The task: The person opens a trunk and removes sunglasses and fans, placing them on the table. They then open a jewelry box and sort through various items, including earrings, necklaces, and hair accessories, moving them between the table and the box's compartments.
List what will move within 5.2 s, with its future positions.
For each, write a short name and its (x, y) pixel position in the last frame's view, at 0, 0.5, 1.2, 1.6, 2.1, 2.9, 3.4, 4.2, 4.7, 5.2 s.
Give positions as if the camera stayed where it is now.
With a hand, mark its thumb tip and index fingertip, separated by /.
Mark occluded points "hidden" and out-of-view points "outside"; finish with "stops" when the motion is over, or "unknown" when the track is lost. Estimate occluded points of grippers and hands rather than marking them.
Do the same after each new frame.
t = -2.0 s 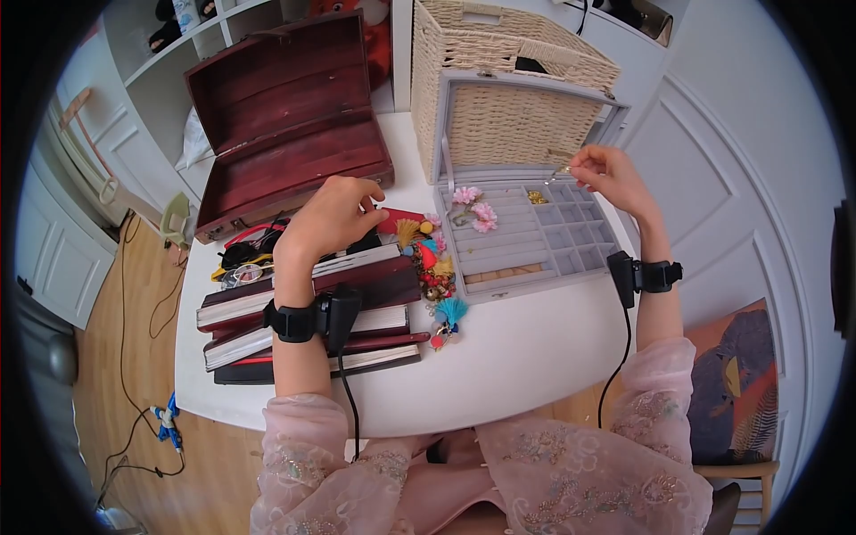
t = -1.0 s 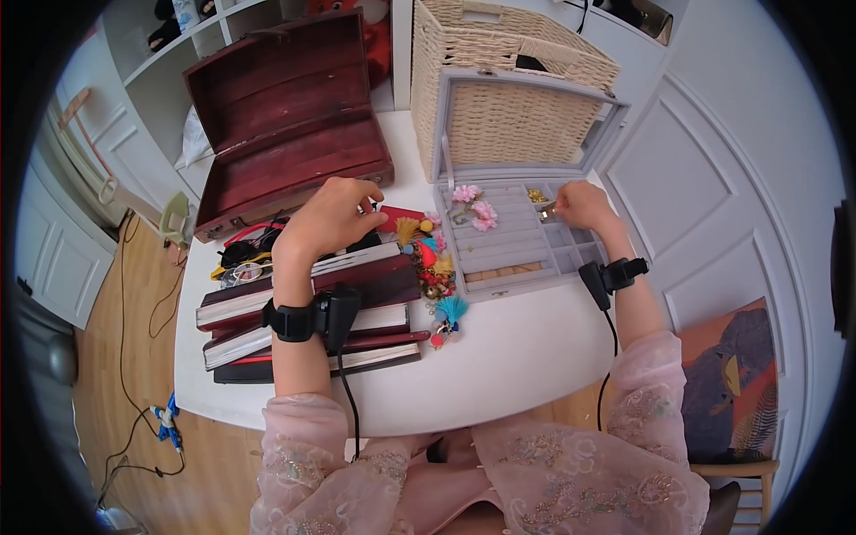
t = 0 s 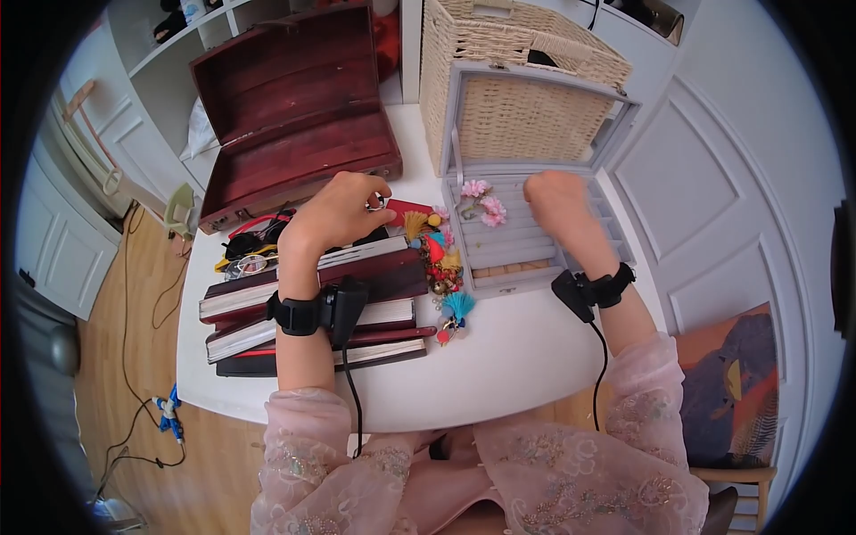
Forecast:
red tassel earring with blue disc: (436, 247) (436, 247) (437, 239) (533, 190) (585, 211) stops
turquoise tassel earring: (457, 308) (457, 308) (457, 308) (457, 308) (457, 308) (457, 308) (460, 310) (567, 228) (578, 234) (567, 237)
right hand: (535, 199)/(535, 198) (442, 231)/(446, 222) (448, 236)/(447, 226) (538, 186)/(540, 182) (590, 205)/(589, 202) (522, 209)/(525, 201) (479, 318)/(461, 308) (577, 234)/(582, 231) (584, 230)/(591, 226) (568, 228)/(575, 223)

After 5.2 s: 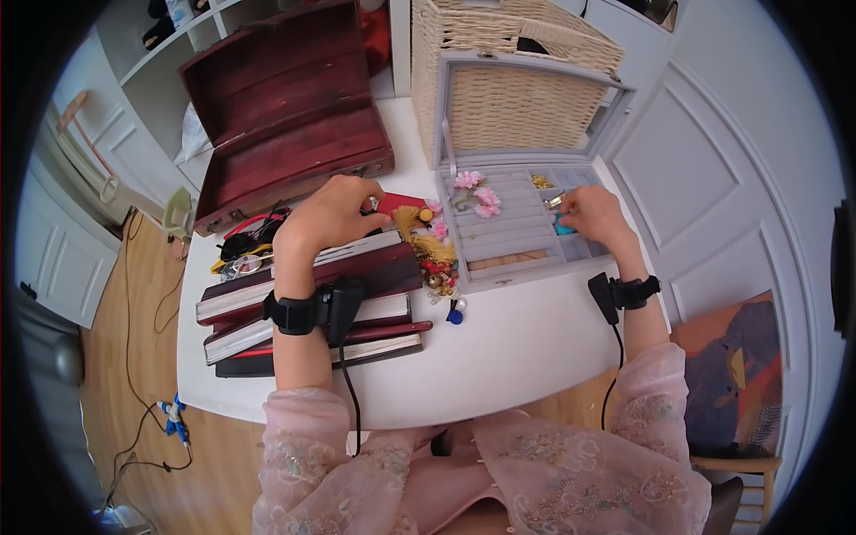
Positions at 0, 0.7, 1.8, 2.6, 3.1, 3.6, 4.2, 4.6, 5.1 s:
metal ball earring: (435, 281) (435, 280) (521, 233) (585, 241) (569, 253) stops
mustard yellow tassel earrings: (423, 238) (423, 238) (423, 238) (423, 238) (423, 238) (423, 238) (435, 238) (507, 202) (585, 195)
right hand: (564, 217)/(571, 212) (443, 294)/(438, 273) (527, 244)/(523, 226) (590, 251)/(594, 236) (577, 251)/(579, 241) (457, 253)/(460, 243) (460, 227)/(466, 223) (537, 164)/(535, 172) (612, 166)/(609, 173)

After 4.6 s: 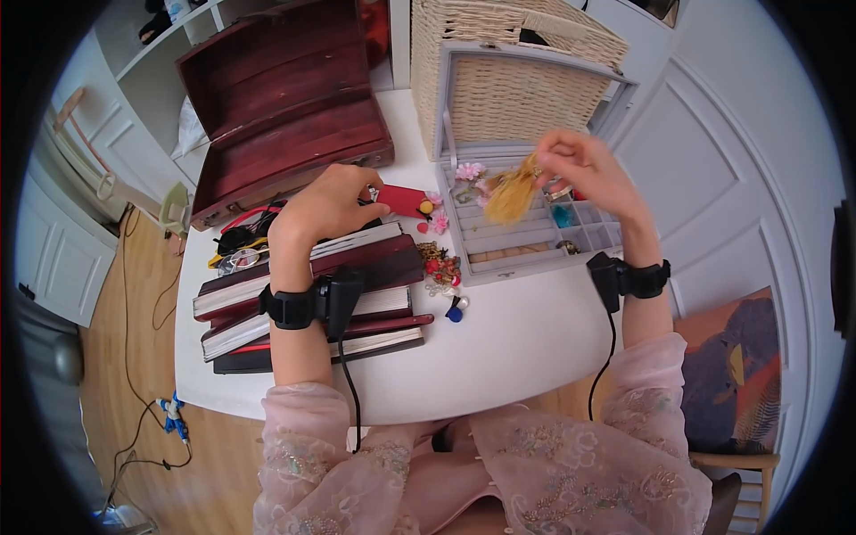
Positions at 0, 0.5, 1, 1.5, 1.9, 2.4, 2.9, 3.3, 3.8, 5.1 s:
mustard yellow tassel earrings: (511, 194) (587, 188) (582, 202) (582, 203) (578, 198) (595, 200) (589, 209) stops
right hand: (540, 156)/(538, 164) (614, 159)/(612, 166) (601, 195)/(602, 200) (598, 209)/(598, 201) (574, 210)/(583, 198) (595, 198)/(592, 194) (600, 200)/(602, 194) (581, 229)/(584, 207) (589, 205)/(587, 199) (596, 205)/(598, 197)

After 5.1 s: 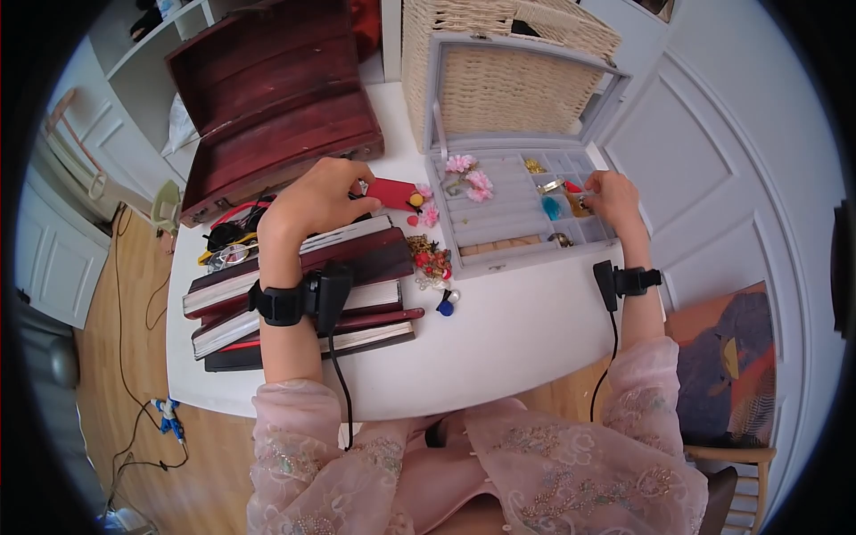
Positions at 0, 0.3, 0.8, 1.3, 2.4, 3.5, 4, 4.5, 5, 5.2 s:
red and bronze dangle earring: (439, 261) (439, 261) (436, 257) (458, 228) (588, 226) (581, 232) stops
gold chain necklace with ring pendant: (421, 246) (421, 246) (421, 246) (421, 246) (421, 246) (425, 251) (427, 246) (472, 175) (548, 124) (543, 128)
right hand: (589, 197)/(591, 189) (514, 219)/(512, 213) (451, 260)/(449, 248) (477, 222)/(476, 215) (598, 222)/(604, 221) (442, 256)/(447, 247) (441, 250)/(445, 240) (505, 147)/(498, 148) (593, 88)/(577, 85) (580, 97)/(568, 94)

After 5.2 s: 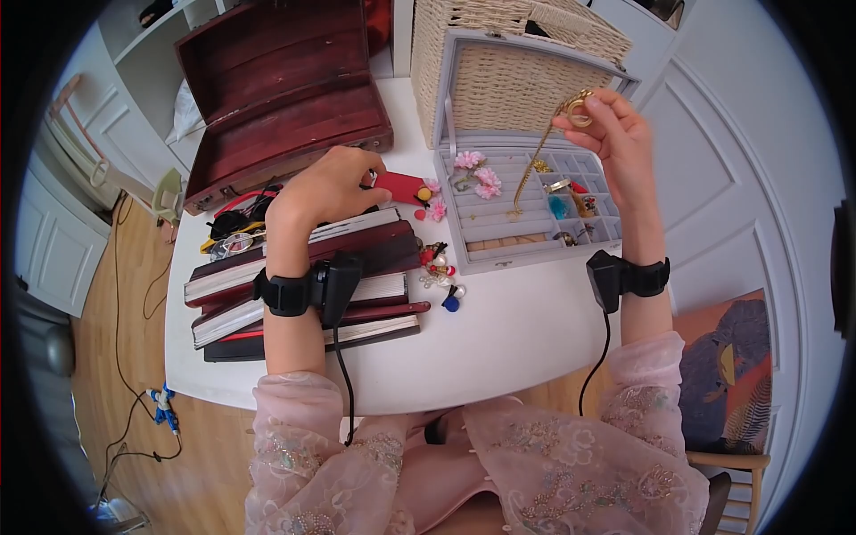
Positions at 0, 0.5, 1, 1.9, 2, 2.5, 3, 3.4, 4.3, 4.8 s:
gold chain necklace with ring pendant: (555, 127) (512, 198) (506, 206) stops
red disc earring with black bead: (427, 255) (427, 255) (427, 255) (428, 246) (427, 245) (436, 222) (518, 193) (528, 186) (515, 180) (515, 180)
right hand: (592, 99)/(579, 96) (533, 171)/(535, 169) (507, 198)/(507, 191) (444, 244)/(435, 232) (443, 242)/(437, 232) (452, 223)/(450, 215) (530, 198)/(534, 190) (540, 188)/(542, 181) (438, 220)/(428, 217) (427, 208)/(424, 205)

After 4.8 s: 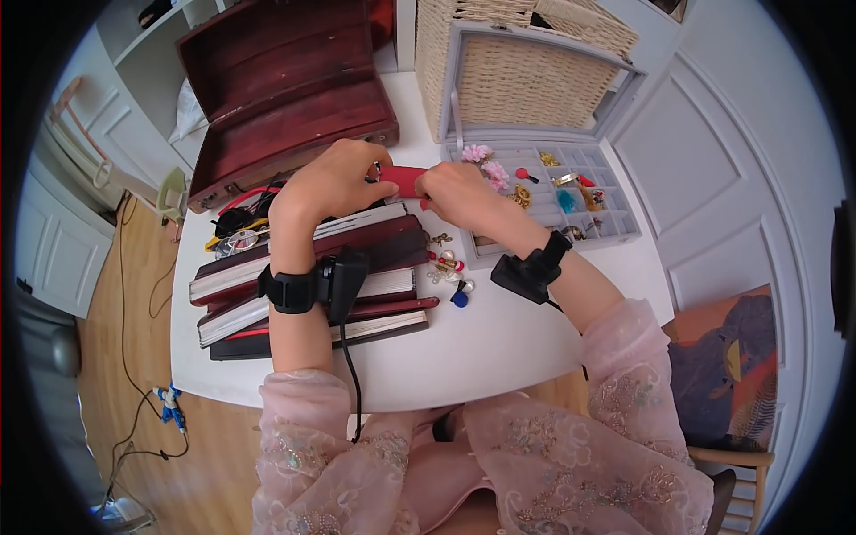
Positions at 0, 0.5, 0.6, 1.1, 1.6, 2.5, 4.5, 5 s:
red disc earring: (424, 203) (451, 169) (490, 143) (517, 163) stops
small pink flower earring: (438, 179) (438, 179) (438, 179) (438, 179) (434, 177) (515, 146) hidden (515, 149)
yellow disc earring: (429, 190) (429, 190) (429, 190) (429, 190) (429, 190) (429, 190) (429, 190) (424, 211)
right hand: (434, 202)/(431, 200) (459, 177)/(461, 166) (492, 156)/(496, 145) (514, 143)/(516, 141) (443, 180)/(440, 176) (524, 139)/(521, 139) (490, 174)/(490, 169) (440, 213)/(435, 204)

